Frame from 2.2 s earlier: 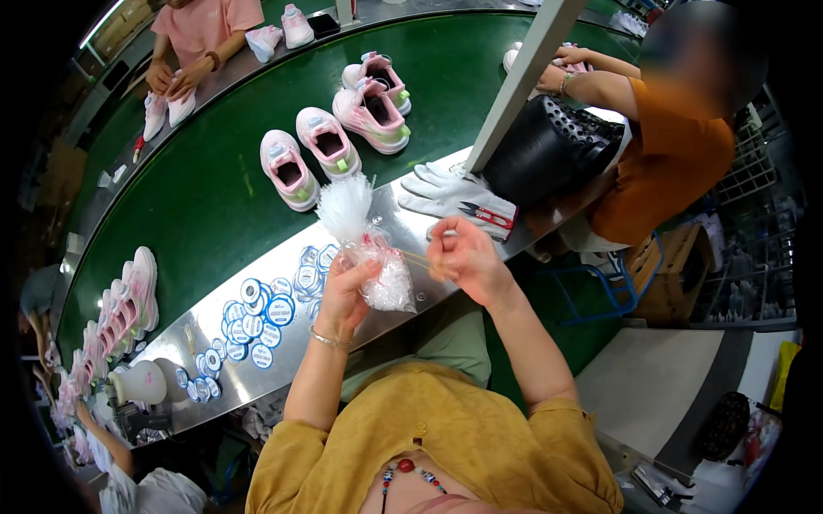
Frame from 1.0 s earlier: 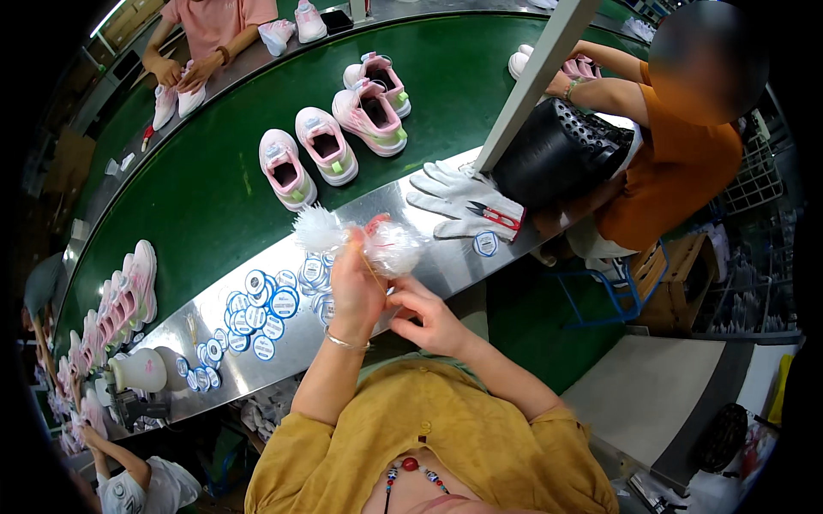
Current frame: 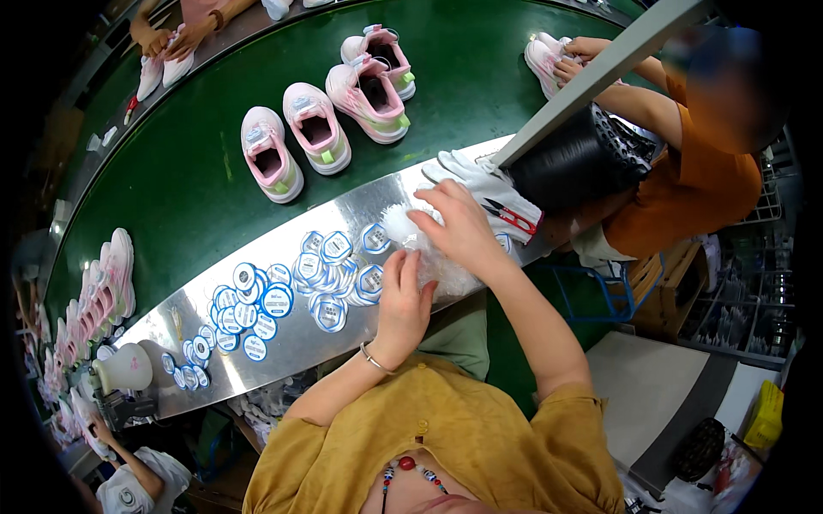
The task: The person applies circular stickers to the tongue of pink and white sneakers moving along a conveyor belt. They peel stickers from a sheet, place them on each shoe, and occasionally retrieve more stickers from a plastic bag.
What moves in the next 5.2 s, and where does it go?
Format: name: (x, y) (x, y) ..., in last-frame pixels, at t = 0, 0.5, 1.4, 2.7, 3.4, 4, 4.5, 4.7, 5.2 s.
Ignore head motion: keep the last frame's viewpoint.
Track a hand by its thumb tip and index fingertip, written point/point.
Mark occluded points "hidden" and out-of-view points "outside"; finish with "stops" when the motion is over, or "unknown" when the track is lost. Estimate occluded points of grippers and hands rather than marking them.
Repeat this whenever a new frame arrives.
round blue and white tag: (374, 283) (374, 283) (371, 274) (373, 254) (370, 276) (305, 300) (283, 280) (275, 273) (256, 254)
round blue tag with black center: (244, 275) (244, 275) (244, 275) (244, 275) (244, 275) (244, 275) (257, 275) (256, 276) (236, 258)
left hand: (430, 281)/(418, 252) (454, 288)/(446, 245) (402, 285)/(402, 280) (371, 258)/(369, 258) (344, 288)/(349, 284) (279, 299)/(278, 297) (256, 276)/(248, 273) (255, 279)/(251, 278) (234, 270)/(238, 269)
right hand: (419, 216)/(421, 200) (434, 188)/(434, 184) (407, 265)/(403, 256) (386, 249)/(392, 244) (361, 287)/(359, 285) (298, 307)/(299, 302) (271, 277)/(276, 277) (259, 274)/(264, 274) (244, 271)/(245, 268)

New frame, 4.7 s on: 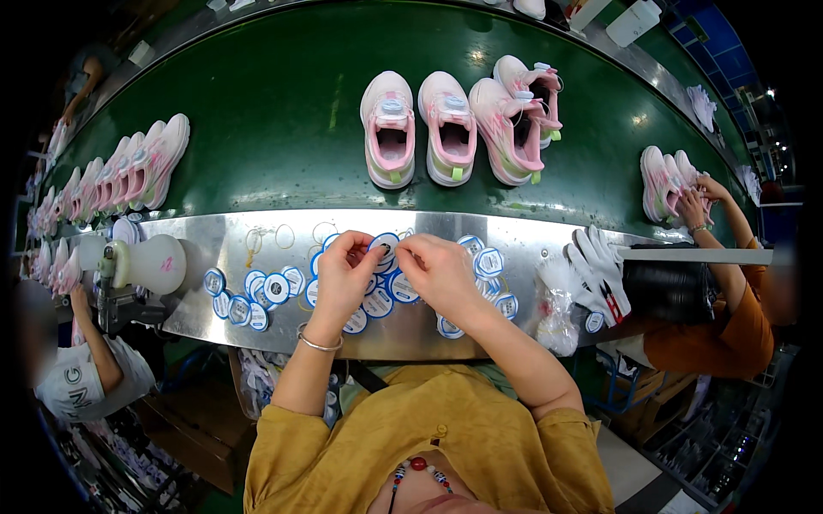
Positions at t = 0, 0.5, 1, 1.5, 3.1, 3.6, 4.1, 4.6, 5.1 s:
pink and white sneaker: (388, 130) (388, 130) (378, 129) (373, 128) (363, 119) (357, 117) (362, 122) (373, 124) (373, 124)
pink and white sneaker: (447, 128) (447, 128) (447, 128) (447, 128) (447, 128) (447, 128) (409, 126) (420, 126) (420, 126)
pink and white sneaker: (505, 131) (505, 131) (505, 131) (505, 131) (505, 131) (505, 131) (505, 131) (550, 139) (573, 158)
pink and white sneaker: (532, 96) (532, 96) (532, 96) (532, 96) (532, 96) (532, 96) (497, 88) (591, 161) (618, 184)
round blue and white tag: (405, 255) (390, 224) (405, 194) hidden (384, 186) (375, 189) hidden hidden hidden
round blue tag with black center: (385, 248) (387, 224) (405, 194) hidden (384, 186) (375, 190) stops
left hand: (380, 249)/(374, 245) (374, 235)/(376, 234) (378, 185)/(377, 183) (372, 182)/(373, 179) (369, 178)/(366, 147) (367, 178)/(360, 147) (384, 180)/(378, 145) (575, 188)/(570, 176) (579, 266)/(583, 248)
right hand: (403, 253)/(405, 254) (392, 242)/(391, 239) (413, 197)/(415, 196) (398, 189)/(397, 183) (383, 167)/(379, 153) (373, 170)/(372, 156) (503, 134)/(501, 123) (605, 193)/(610, 185) (581, 260)/(581, 259)

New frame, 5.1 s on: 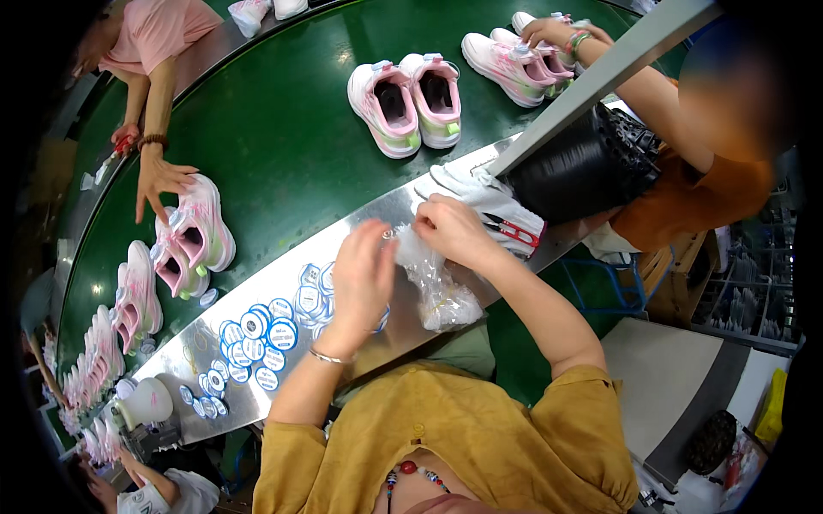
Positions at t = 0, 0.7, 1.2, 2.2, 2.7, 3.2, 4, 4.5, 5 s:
round blue and white tag: hidden hidden (340, 271) (343, 293) (374, 283) (377, 282) (386, 307) (336, 325) (303, 336)
left hand: (392, 243)/(383, 222) (460, 295)/(446, 252) (350, 280)/(335, 266) (349, 287)/(344, 280) (378, 287)/(383, 283) (377, 281)/(376, 278) (373, 288)/(378, 288) (339, 328)/(320, 311) (309, 344)/(300, 343)
right hand: (419, 220)/(424, 217) (501, 161)/(503, 164) (434, 254)/(431, 251) (381, 282)/(383, 284) (391, 282)/(390, 280) (400, 275)/(404, 267) (388, 293)/(386, 287) (337, 309)/(341, 308) (294, 316)/(301, 317)

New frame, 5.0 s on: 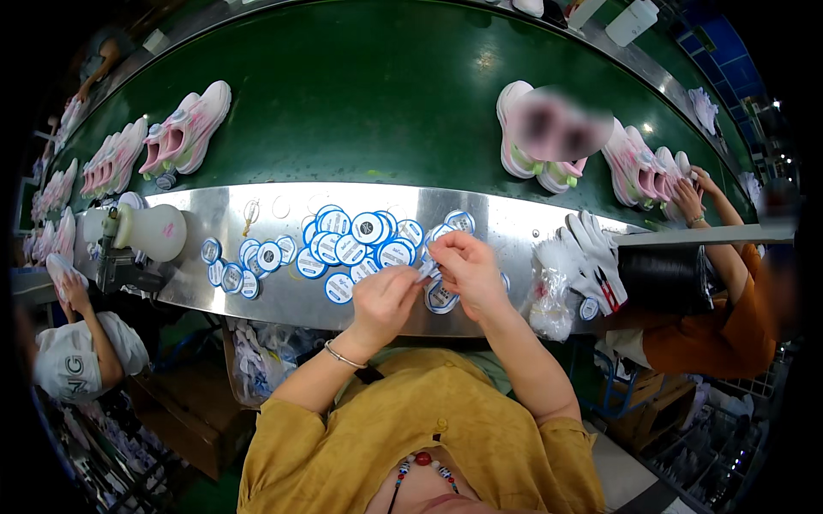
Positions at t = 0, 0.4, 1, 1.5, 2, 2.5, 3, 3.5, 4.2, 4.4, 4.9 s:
pink and white sneaker: (523, 128) (523, 128) (523, 128) (523, 128) (523, 128) (523, 128) (523, 128) (523, 128) (468, 116) (468, 116) (471, 109)
round blue and white tag: (426, 269) (419, 254) (441, 279) (478, 279) (459, 287) hidden hidden hidden (492, 197) (487, 190) (474, 171)
round blue tag with black center: (366, 227) (366, 227) (366, 227) (366, 227) (366, 227) (364, 228) (373, 231) (410, 221) (492, 198) (486, 190) (474, 172)
left hand: (422, 279)/(419, 273) (411, 265)/(405, 261) (429, 256)/(417, 261) (447, 261)/(445, 246) (457, 285)/(455, 280) (367, 233)/(356, 212) (373, 228)/(374, 230) (406, 211)/(414, 215) (470, 159)/(467, 157) (465, 160)/(462, 161) (447, 149)/(448, 149)
right hand: (433, 245)/(436, 250) (431, 242)/(429, 244) (459, 281)/(463, 281) (490, 284)/(491, 282) (462, 293)/(457, 284) (424, 276)/(429, 280) (398, 252)/(404, 260) (425, 221)/(430, 229) (498, 183)/(500, 189) (499, 181)/(502, 184) (487, 175)/(488, 165)

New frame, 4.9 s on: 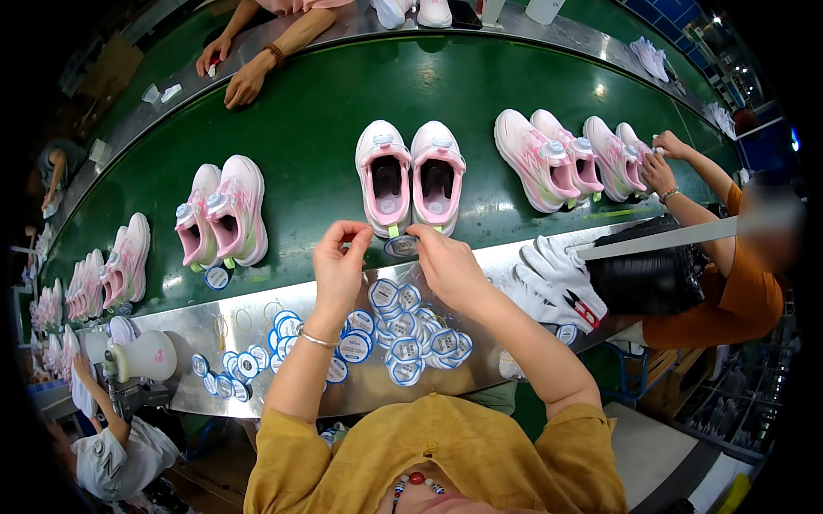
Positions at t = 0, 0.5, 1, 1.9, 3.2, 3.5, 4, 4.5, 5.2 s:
plastic bag of white tag fasteners: (512, 362) (512, 362) (512, 362) (512, 362) (523, 346) (522, 335) (526, 340) (523, 343) (519, 327)
pink and white sneaker: (383, 177) (373, 173) (366, 173) (364, 169) (248, 52) stops
pink and white sneaker: (437, 176) (437, 176) (437, 176) (420, 176) (282, 51) stops
round blue and white tag: (403, 245) (394, 230) (385, 234) hidden hidden hidden hidden hidden hidden
round blue tag with black center: (403, 245) (394, 230) (384, 234) hidden hidden hidden hidden hidden hidden
left hand: (371, 229)/(373, 228) (371, 215)/(374, 197) (361, 215)/(363, 204) (412, 248)/(400, 205) (529, 345)/(531, 307) (526, 344)/(530, 307) (525, 346)/(524, 310) (527, 346)/(523, 312) (441, 335)/(439, 316)
right hand: (417, 245)/(415, 234) (401, 206)/(394, 197) (378, 208)/(375, 198) (447, 205)/(445, 196) (591, 265)/(588, 266) (573, 265)/(566, 262) (508, 273)/(510, 269) (503, 281)/(499, 279) (552, 311)/(546, 305)

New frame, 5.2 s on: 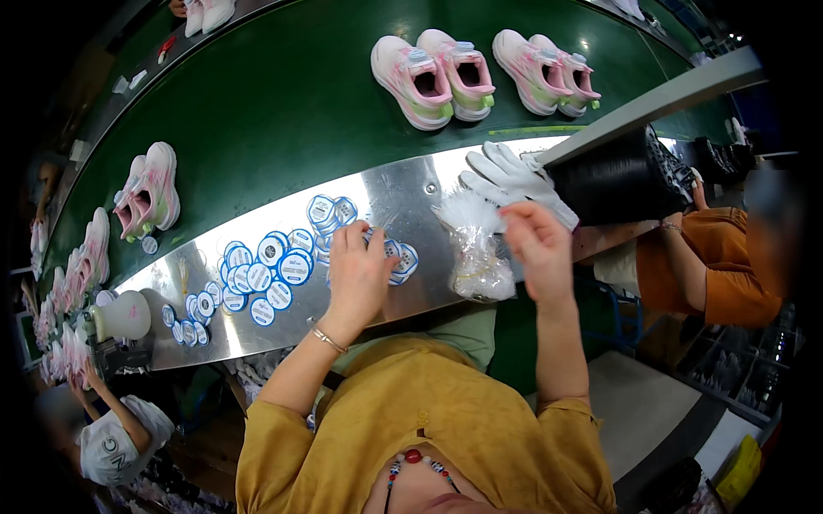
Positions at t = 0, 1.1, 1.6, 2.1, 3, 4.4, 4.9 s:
round blue and white tag: hidden (393, 241) (392, 238) (394, 225) (344, 265) hidden hidden
round blue tag with black center: (271, 249) (271, 249) (271, 249) (271, 249) (271, 249) (274, 256) (352, 192)
left hand: (393, 255)/(388, 232) (388, 238)/(387, 233) (398, 240)/(396, 235) (395, 228)/(394, 222) (337, 273)/(334, 270) (275, 256)/(274, 249) (341, 189)/(344, 188)
right hand: (512, 218)/(504, 212) (408, 243)/(411, 245) (415, 233)/(417, 229) (419, 231)/(422, 233) (351, 277)/(345, 268) (294, 255)/(303, 258) (355, 200)/(360, 194)

